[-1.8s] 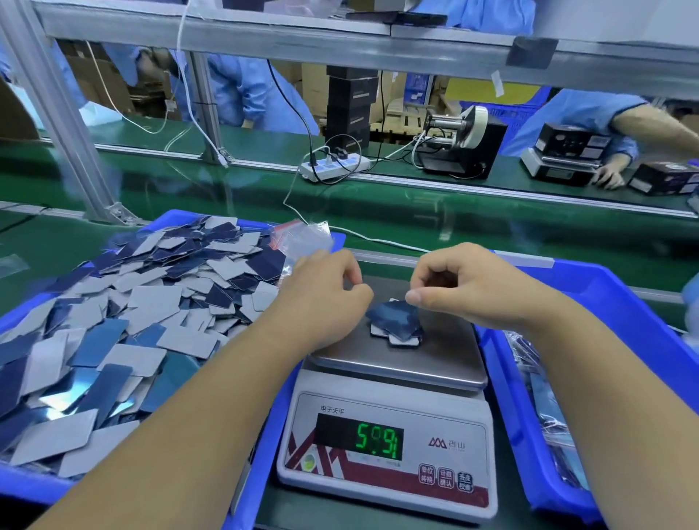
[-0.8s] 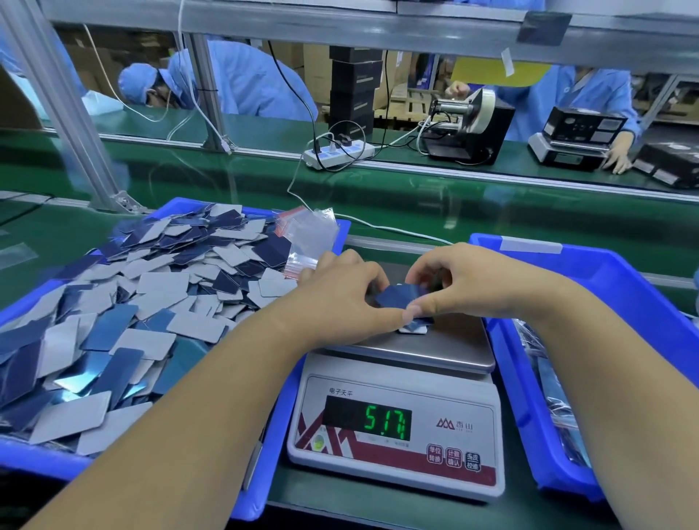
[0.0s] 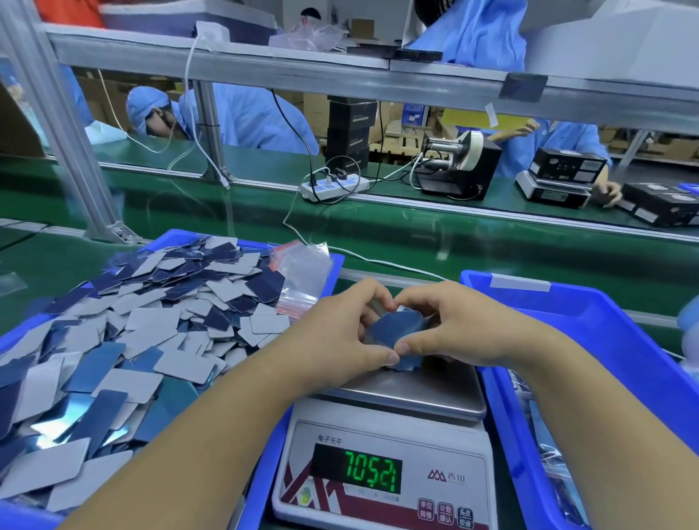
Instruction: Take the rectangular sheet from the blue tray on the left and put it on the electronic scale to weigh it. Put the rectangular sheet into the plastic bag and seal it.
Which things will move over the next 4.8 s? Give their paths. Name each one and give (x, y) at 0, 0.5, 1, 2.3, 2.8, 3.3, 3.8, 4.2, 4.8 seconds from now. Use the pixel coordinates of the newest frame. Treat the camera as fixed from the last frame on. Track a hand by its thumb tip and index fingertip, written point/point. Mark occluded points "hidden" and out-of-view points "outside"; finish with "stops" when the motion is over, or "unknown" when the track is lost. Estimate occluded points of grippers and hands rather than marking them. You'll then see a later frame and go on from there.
stack of blue rectangular sheets: (396, 332) (388, 314) (388, 310) (387, 316) (387, 319) (394, 316) (403, 309) (392, 313) (380, 323)
left hand: (399, 354)/(396, 313) (375, 316)/(385, 298) (384, 313)/(383, 307) (374, 325)/(392, 301) (381, 330)/(392, 307) (381, 325)/(373, 275) (397, 342)/(388, 280) (339, 292)/(351, 262) (276, 296)/(276, 299)
right hand: (391, 347)/(387, 323) (381, 327)/(370, 298) (385, 323)/(363, 304) (405, 300)/(398, 298) (391, 329)/(397, 305) (399, 322)/(406, 313) (392, 319)/(386, 310) (393, 318)/(386, 315) (384, 329)/(377, 323)

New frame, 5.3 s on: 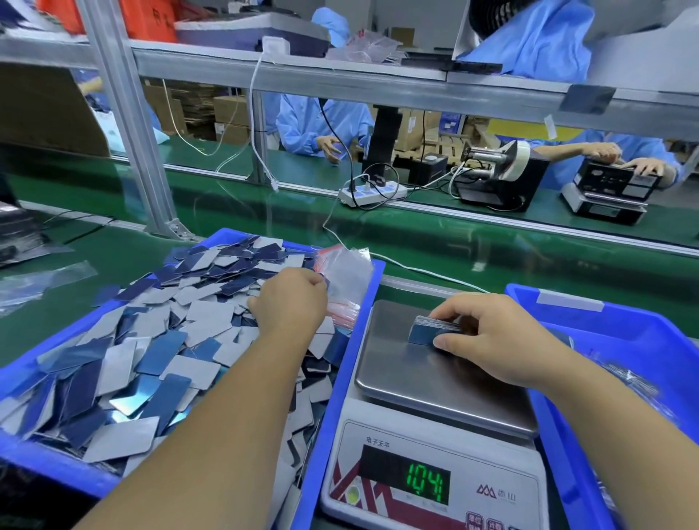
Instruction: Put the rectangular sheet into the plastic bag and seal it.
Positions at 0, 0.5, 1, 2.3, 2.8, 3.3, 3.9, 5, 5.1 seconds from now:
stack of blue rectangular sheets: (433, 331) (442, 290) (437, 293) (434, 293) (426, 304) (429, 297) (433, 277) (424, 280) (423, 281)
small clear zip bag: hidden (412, 260) (406, 269) (372, 258) (391, 262) (400, 260) (400, 254) (414, 265) (417, 268)
left hand: (308, 285)/(321, 297) (410, 299)/(404, 293) (420, 302)/(416, 311) (418, 266)/(423, 280) (422, 280)/(429, 283) (432, 294)/(429, 293) (431, 283)/(429, 274) (443, 284)/(448, 284) (448, 291)/(450, 292)
right hand: (434, 338)/(429, 333) (442, 303)/(435, 292) (440, 307)/(433, 290) (437, 307)/(433, 294) (426, 314)/(422, 303) (432, 319)/(439, 286) (445, 289)/(455, 279) (437, 301)/(451, 270) (448, 296)/(453, 267)

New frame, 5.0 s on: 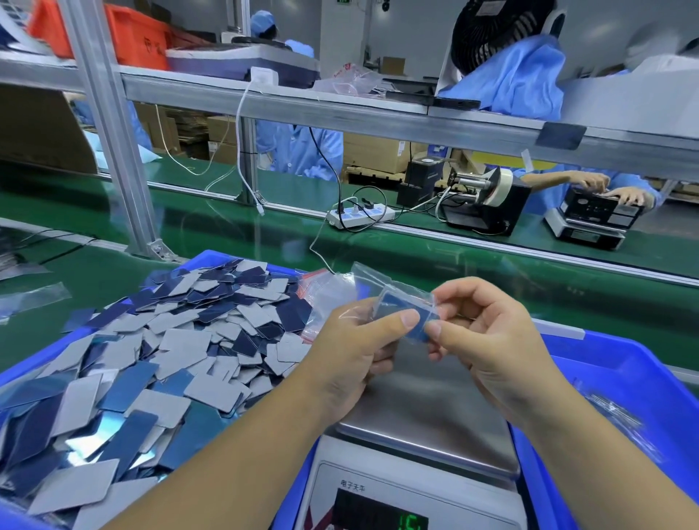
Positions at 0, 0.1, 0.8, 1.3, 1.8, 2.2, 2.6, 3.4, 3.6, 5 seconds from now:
stack of blue rectangular sheets: (402, 314) (400, 314) (400, 320) (423, 369) (414, 349) (408, 354) (408, 362) (414, 373) (412, 376) (425, 384)
small clear zip bag: (391, 298) (394, 301) (401, 312) (424, 361) (413, 341) (408, 347) (408, 357) (412, 369) (411, 373) (425, 381)
left hand: (420, 319)/(425, 319) (424, 326)/(427, 327) (428, 334)/(431, 327) (427, 352)/(438, 340) (416, 327)/(418, 324) (408, 323)/(408, 325) (408, 327)/(406, 330) (414, 334)/(416, 338) (414, 336)/(416, 341) (355, 310)/(368, 316)
right hand: (414, 336)/(429, 303) (425, 331)/(431, 300) (429, 314)/(432, 311) (421, 332)/(417, 326) (433, 326)/(435, 310) (431, 327)/(432, 312) (422, 330)/(428, 318) (422, 338)/(430, 329) (421, 339)/(424, 334) (458, 329)/(453, 338)

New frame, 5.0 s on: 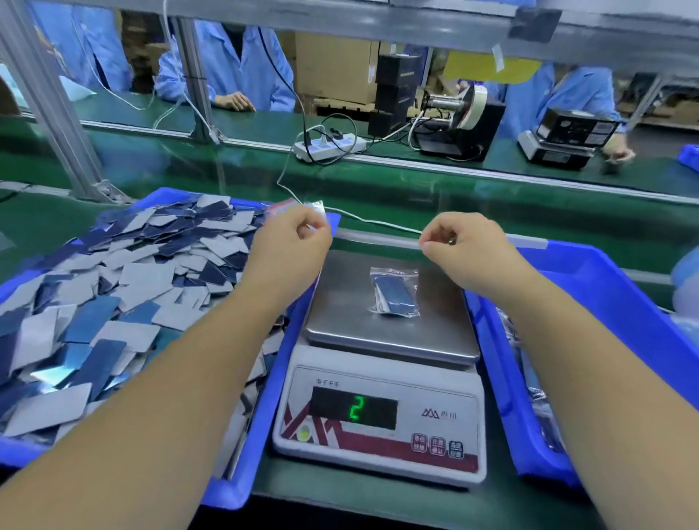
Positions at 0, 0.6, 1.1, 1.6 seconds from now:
stack of blue rectangular sheets: (394, 294) (394, 294) (404, 293) (566, 316)
small clear zip bag: (394, 292) (394, 292) (402, 291) (565, 316)
left hand: (321, 228)/(334, 231) (302, 229)/(309, 236) (326, 233)/(334, 239) (324, 245)/(336, 248)
right hand: (426, 241)/(421, 250) (393, 261)/(400, 260) (397, 314)/(382, 281) (548, 339)/(556, 314)

